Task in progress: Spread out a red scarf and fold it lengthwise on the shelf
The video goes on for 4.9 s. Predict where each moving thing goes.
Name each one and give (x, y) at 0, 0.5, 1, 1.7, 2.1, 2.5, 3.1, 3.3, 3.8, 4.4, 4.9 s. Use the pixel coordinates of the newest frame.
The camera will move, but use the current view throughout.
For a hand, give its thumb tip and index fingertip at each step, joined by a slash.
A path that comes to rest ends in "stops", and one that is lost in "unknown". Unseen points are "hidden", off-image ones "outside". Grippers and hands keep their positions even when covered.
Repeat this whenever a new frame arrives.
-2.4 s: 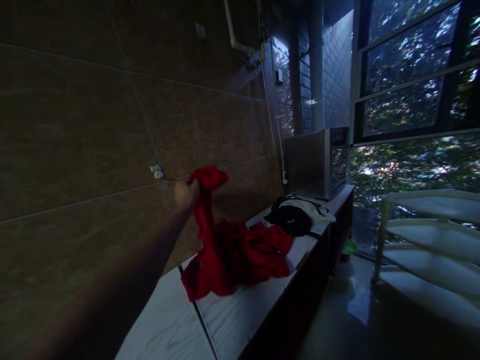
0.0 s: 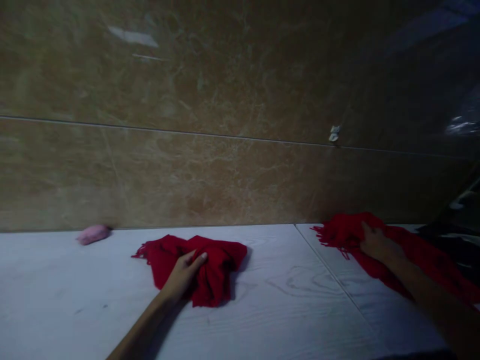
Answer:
red fringed scarf: (201, 268) (185, 270) (188, 270) (191, 273) (194, 273) stops
red fringed scarf: (397, 255) (342, 250) stops
left hand: (207, 255)/(211, 254) (199, 255)/(210, 255) (201, 254)/(212, 255) (200, 257)/(208, 257) (196, 253)/(203, 264) (197, 253)/(197, 267) (200, 254)/(193, 268) (200, 261)/(187, 272) (208, 268)/(205, 268) (209, 268)/(205, 268) (204, 259)/(197, 268)
right hand: (351, 234)/(348, 227) (222, 276)/(228, 284) (224, 270)/(228, 276) (223, 275)/(225, 280) (226, 271)/(224, 270) (225, 269)/(223, 266) (223, 273)/(222, 277) (224, 275)/(222, 282) (226, 277)/(227, 284) stops

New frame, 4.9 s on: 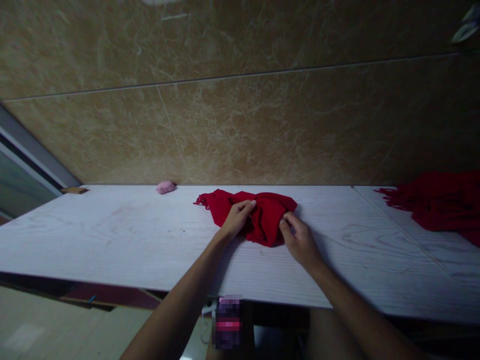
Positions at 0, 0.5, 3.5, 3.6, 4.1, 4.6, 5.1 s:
red fringed scarf: (253, 216) (254, 215) (197, 234) (205, 234) (211, 233) (210, 226) (204, 222)
left hand: (259, 203)/(252, 212) (263, 208)/(258, 210) (265, 212)/(267, 214) (289, 221)/(285, 215) (283, 195)/(274, 204) (240, 214)/(242, 205) (272, 207)/(271, 202)
right hand: (281, 219)/(281, 228) (276, 220)/(276, 225) (355, 225)/(349, 223) (363, 233)/(350, 223) (403, 213)/(386, 202) (383, 226)/(368, 214) (303, 203)/(298, 202)

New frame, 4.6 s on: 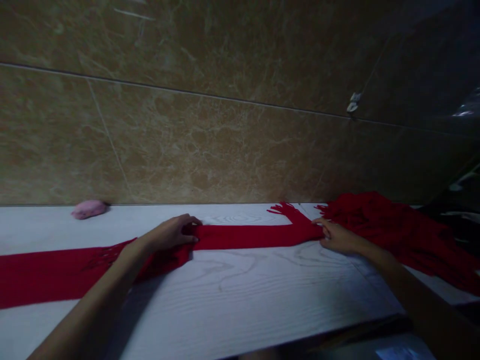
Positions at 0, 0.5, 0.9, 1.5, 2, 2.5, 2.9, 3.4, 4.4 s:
red fringed scarf: (154, 262) (144, 258) (148, 260) (173, 271) (156, 272) (151, 274) (171, 269) (175, 263) (179, 274)
left hand: (195, 242)/(199, 229) (231, 229)/(231, 223) (227, 232)/(229, 231) (234, 238)/(232, 249) (247, 255)/(235, 256) (232, 239)/(232, 237) (217, 217)/(213, 220) unknown
right hand: (321, 239)/(311, 229) (260, 223)/(257, 222) (258, 238)/(254, 228) (275, 225)/(274, 237) (259, 250)/(259, 243) (252, 248)/(248, 231) (261, 240)/(253, 234) (262, 229)/(259, 227) (263, 223)/(257, 224)

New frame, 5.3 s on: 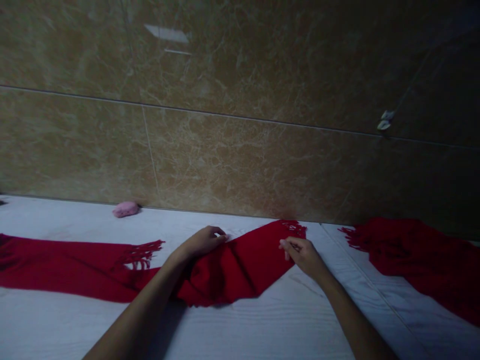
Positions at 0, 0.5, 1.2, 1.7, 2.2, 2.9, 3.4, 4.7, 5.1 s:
red fringed scarf: (195, 280) (197, 288) (205, 297) (205, 298) (205, 299) (198, 274) (208, 277) (208, 277) (213, 276)
left hand: (230, 237)/(228, 240) (244, 246)/(244, 234) (260, 278)/(258, 277) (260, 255)/(253, 261) (258, 263)/(249, 268) (218, 220)/(216, 221) (234, 232)/(231, 242) (239, 239)/(237, 248) (248, 252)/(242, 258)
right hand: (279, 238)/(285, 253) (262, 245)/(259, 255) (262, 248)/(266, 258) (261, 253)/(262, 259) (255, 255)/(261, 265) (324, 260)/(333, 276) (331, 285)/(334, 291) unknown

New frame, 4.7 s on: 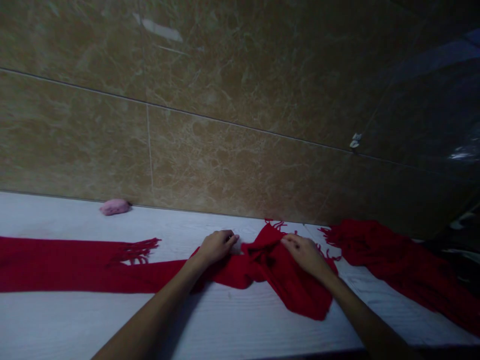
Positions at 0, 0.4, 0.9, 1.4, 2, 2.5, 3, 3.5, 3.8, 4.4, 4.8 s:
red fringed scarf: (206, 272) (211, 271) (213, 269) (203, 272) (203, 271) (206, 266) (206, 268) (204, 275) (208, 273) (208, 271) (219, 263)
left hand: (236, 237)/(234, 245) (246, 247)/(239, 254) (240, 247)/(237, 252) (240, 249)/(240, 251) (238, 247)/(240, 249) (235, 246)/(236, 246) (235, 246)/(236, 246) (237, 244)/(237, 247) (237, 244)/(237, 247) (260, 265)/(260, 271) (271, 293)/(276, 299)

